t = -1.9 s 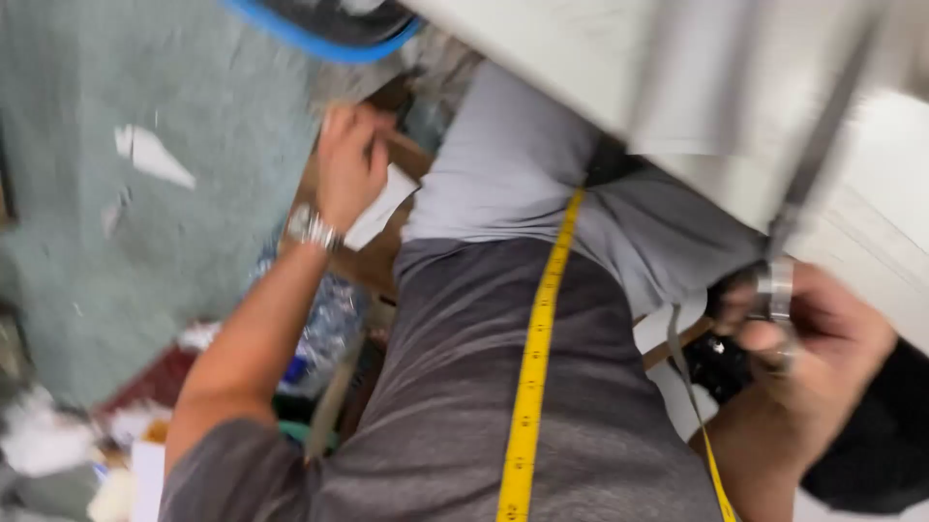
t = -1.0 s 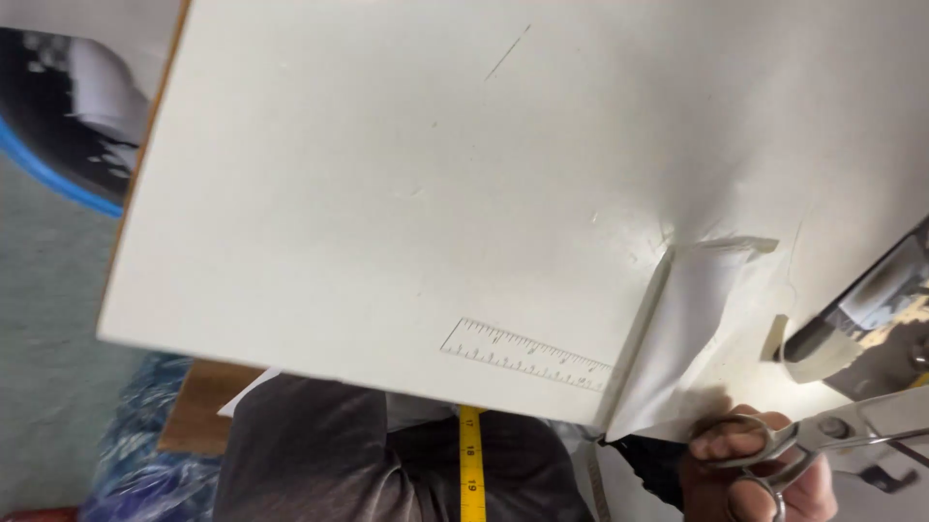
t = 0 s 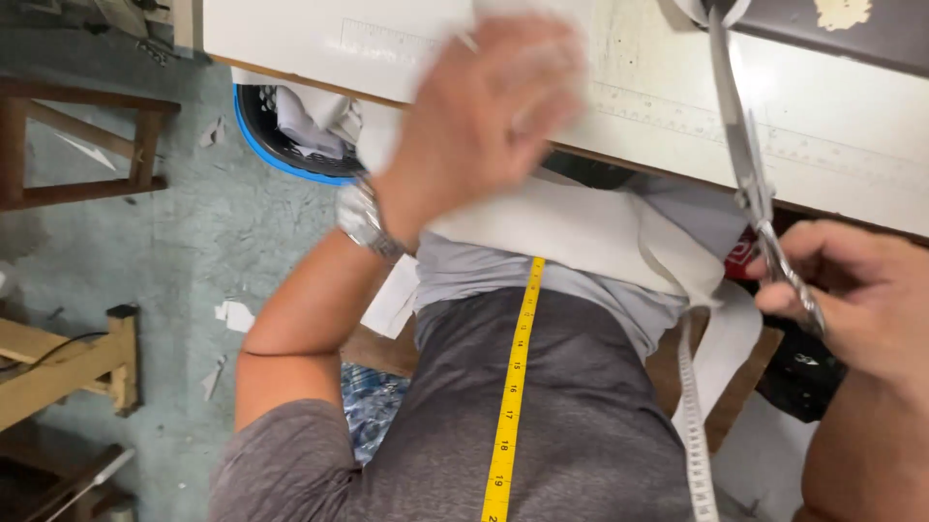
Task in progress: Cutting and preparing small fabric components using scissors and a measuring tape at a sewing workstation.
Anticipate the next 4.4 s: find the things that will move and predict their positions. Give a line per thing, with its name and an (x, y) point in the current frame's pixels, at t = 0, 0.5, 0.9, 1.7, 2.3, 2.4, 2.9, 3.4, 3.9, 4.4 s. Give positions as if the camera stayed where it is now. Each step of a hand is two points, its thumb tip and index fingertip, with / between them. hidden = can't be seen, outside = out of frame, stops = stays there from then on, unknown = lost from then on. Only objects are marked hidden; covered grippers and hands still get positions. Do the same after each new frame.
large metal scissors: (755, 203) (646, 242) (614, 235) (627, 237) (621, 232) (616, 228) (610, 212) (604, 197) (593, 163) (730, 208)
small white rectangular fabric piece: (557, 47) (546, 66) (542, 52) (540, 79) (541, 82) (542, 87) (543, 86) (538, 87) (538, 90) (475, 50)
left hand: (575, 102)/(581, 54) (558, 80)/outside (550, 68)/outside (536, 74)/outside (533, 90)/(520, 10) (534, 90)/(517, 12) (520, 86)/(511, 28) (528, 89)/(512, 43) (538, 107)/(513, 61) (577, 130)/(621, 73)
right hand: (757, 307)/(756, 277) (680, 328)/(669, 328) (603, 308)/(627, 294) (635, 316)/(648, 316) (619, 309)/(641, 304) (613, 305)/(630, 296) (601, 288)/(621, 287) (594, 273)/(616, 274) (582, 237)/(607, 241) (729, 311)/(725, 289)

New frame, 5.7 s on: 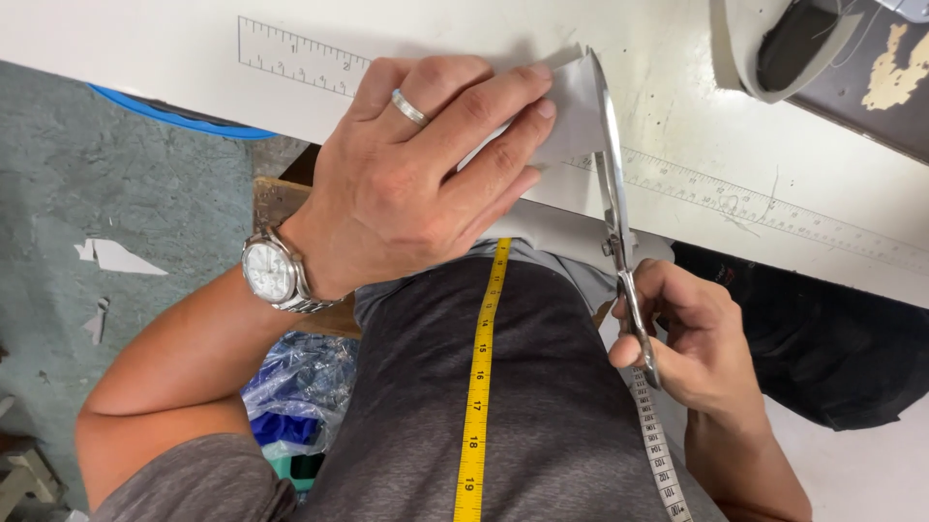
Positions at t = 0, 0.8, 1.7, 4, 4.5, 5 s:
large metal scissors: (618, 239) (660, 241) (630, 285) hidden hidden (902, 236)
small white rectangular fabric piece: (566, 116) (537, 104) (553, 133) hidden hidden (448, 79)
small white rectangular fabric piece: (325, 302) (325, 302) (325, 302) (340, 275) (388, 243) (759, 135)
left hand: (542, 144)/(542, 107) (476, 153)/(531, 110) (525, 177)/(524, 155) (327, 276)/(292, 265) (397, 263)/(381, 250) (719, 160)/(745, 145)
right hand: (612, 352)/(626, 322) (643, 338)/(650, 317) (665, 401)/(654, 362) unknown

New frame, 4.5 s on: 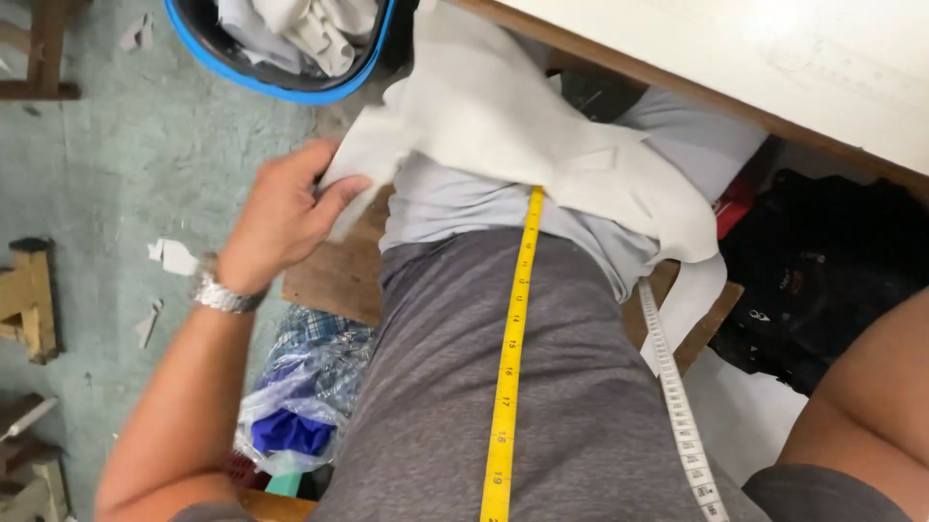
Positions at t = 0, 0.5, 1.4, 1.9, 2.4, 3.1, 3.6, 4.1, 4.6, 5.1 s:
large metal scissors: hidden outside (689, 202) (694, 201) (790, 216) (707, 255) (684, 231) (689, 237) (756, 235) (732, 260)
small white rectangular fabric piece: (363, 162) outside (686, 45) (683, 57) (644, 47) (681, 73) (678, 73) (677, 85) (667, 61) (641, 50)
left hand: (367, 178)/(354, 164) outside (670, 45)/(670, 13) (672, 53)/(676, 19) (641, 25)/outside (675, 104)/(695, 26) (673, 96)/(683, 42) (664, 94)/(679, 47) (661, 144)/(670, 69) (653, 45)/outside

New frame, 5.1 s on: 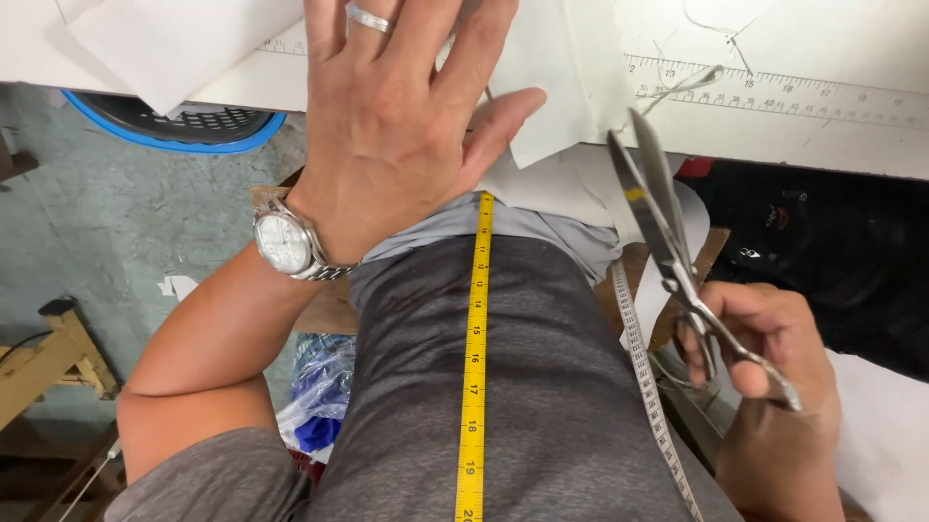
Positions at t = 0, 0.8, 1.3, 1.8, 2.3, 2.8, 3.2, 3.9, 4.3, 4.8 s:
large metal scissors: (676, 276) (627, 258) (621, 239) (631, 262) (637, 262) (625, 233) (619, 212) (602, 194) (608, 199) (895, 232)
small white rectangular fabric piece: (540, 70) (553, 90) (557, 97) (566, 103) (561, 112) (568, 110) (571, 106) (569, 112) (564, 122) (518, 59)
left hand: (549, 68)/outside (522, 62)/outside (526, 83)/(499, 29) (523, 82)/(508, 21) (513, 78)/(507, 13) (527, 94)/(505, 41) (539, 92)/(505, 44) (523, 97)/(509, 59) (524, 104)/(517, 62) (747, 300)/(770, 266)
right hand: (732, 387)/(695, 356) (645, 367)/(656, 344) (631, 356)/(652, 327) (658, 369)/(659, 336) (642, 368)/(669, 350) (629, 344)/(655, 328) (617, 331)/(648, 309) (599, 309)/(631, 285) (598, 303)/(637, 277) (817, 260)/(849, 226)

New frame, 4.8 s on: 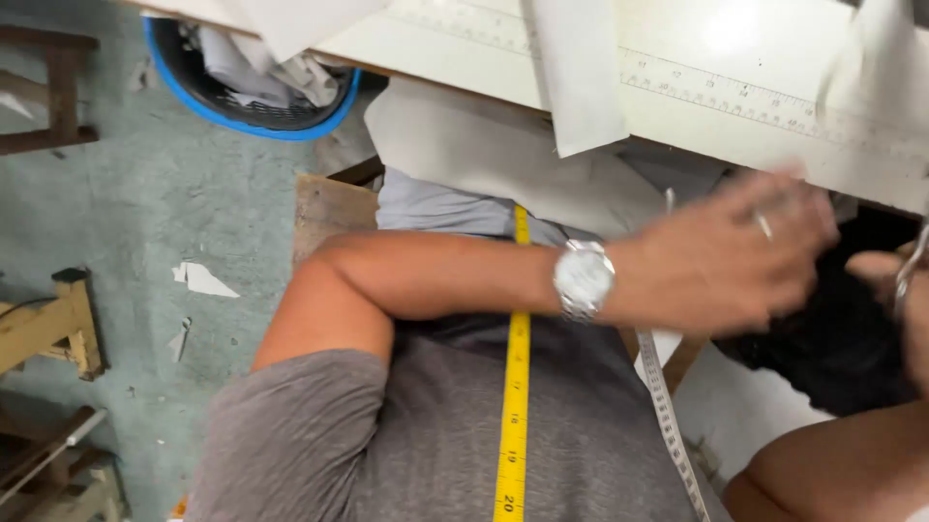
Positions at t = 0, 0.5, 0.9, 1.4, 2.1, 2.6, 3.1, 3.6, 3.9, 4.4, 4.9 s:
large metal scissors: (915, 261) outside hidden hidden outside stops
small white rectangular fabric piece: (581, 73) (578, 50) (608, 121) (608, 161) (716, 52) (689, 65) (661, 44) (625, 77) (598, 159) (678, 224) (597, 270)
left hand: (772, 312)/(796, 279) (633, 111)/(582, 47) (588, 176)/(622, 136) (601, 219)/(649, 175) (783, 61)/(893, 72) (842, 19)/outside (785, 16)/outside (680, 108)/(739, 89) (644, 160)/(666, 169) (703, 256)/(692, 202) (623, 329)/(633, 314)
right hand: (838, 292)/(869, 264) outside (614, 169)/(602, 156) (620, 227)/(633, 230) (779, 189)/(815, 178) (759, 202)/(789, 186) (780, 151)/(802, 127) (840, 112)/(829, 112) (771, 162)/(764, 147) (773, 217)/(793, 220) (658, 302)/(661, 283)

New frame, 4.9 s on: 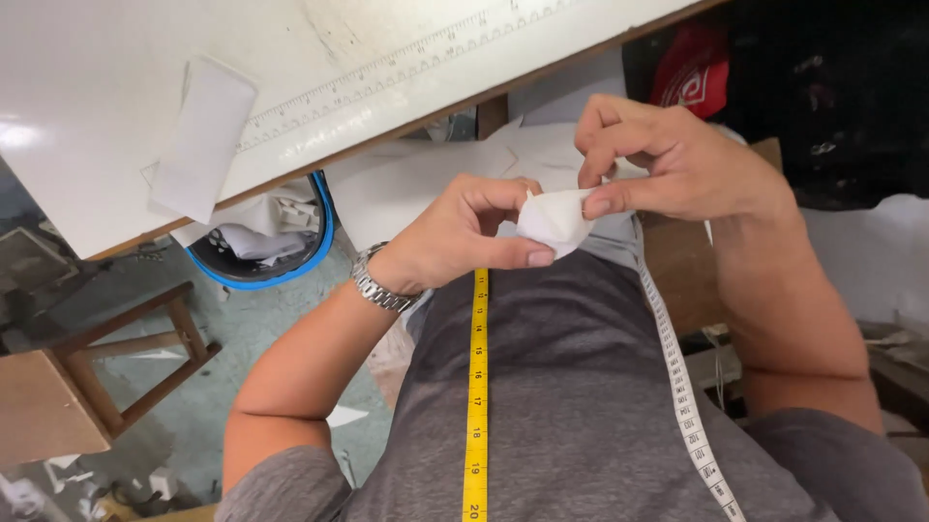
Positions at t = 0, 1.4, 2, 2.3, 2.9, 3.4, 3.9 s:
small white rectangular fabric piece: (555, 220) (508, 137) (548, 154) (650, 129) (647, 33) (554, 115) (554, 77)
left hand: (549, 259)/(553, 241) (495, 129)/(491, 118) (515, 250)/(494, 128) (645, 112)/(660, 39) outside (550, 106)/(539, 75) (556, 24)/(548, 1)
right hand: (590, 215)/(584, 197) (537, 153)/(550, 158) (600, 126)/(595, 104) (683, 98)/(676, 82) (600, 147)/(612, 123) unknown

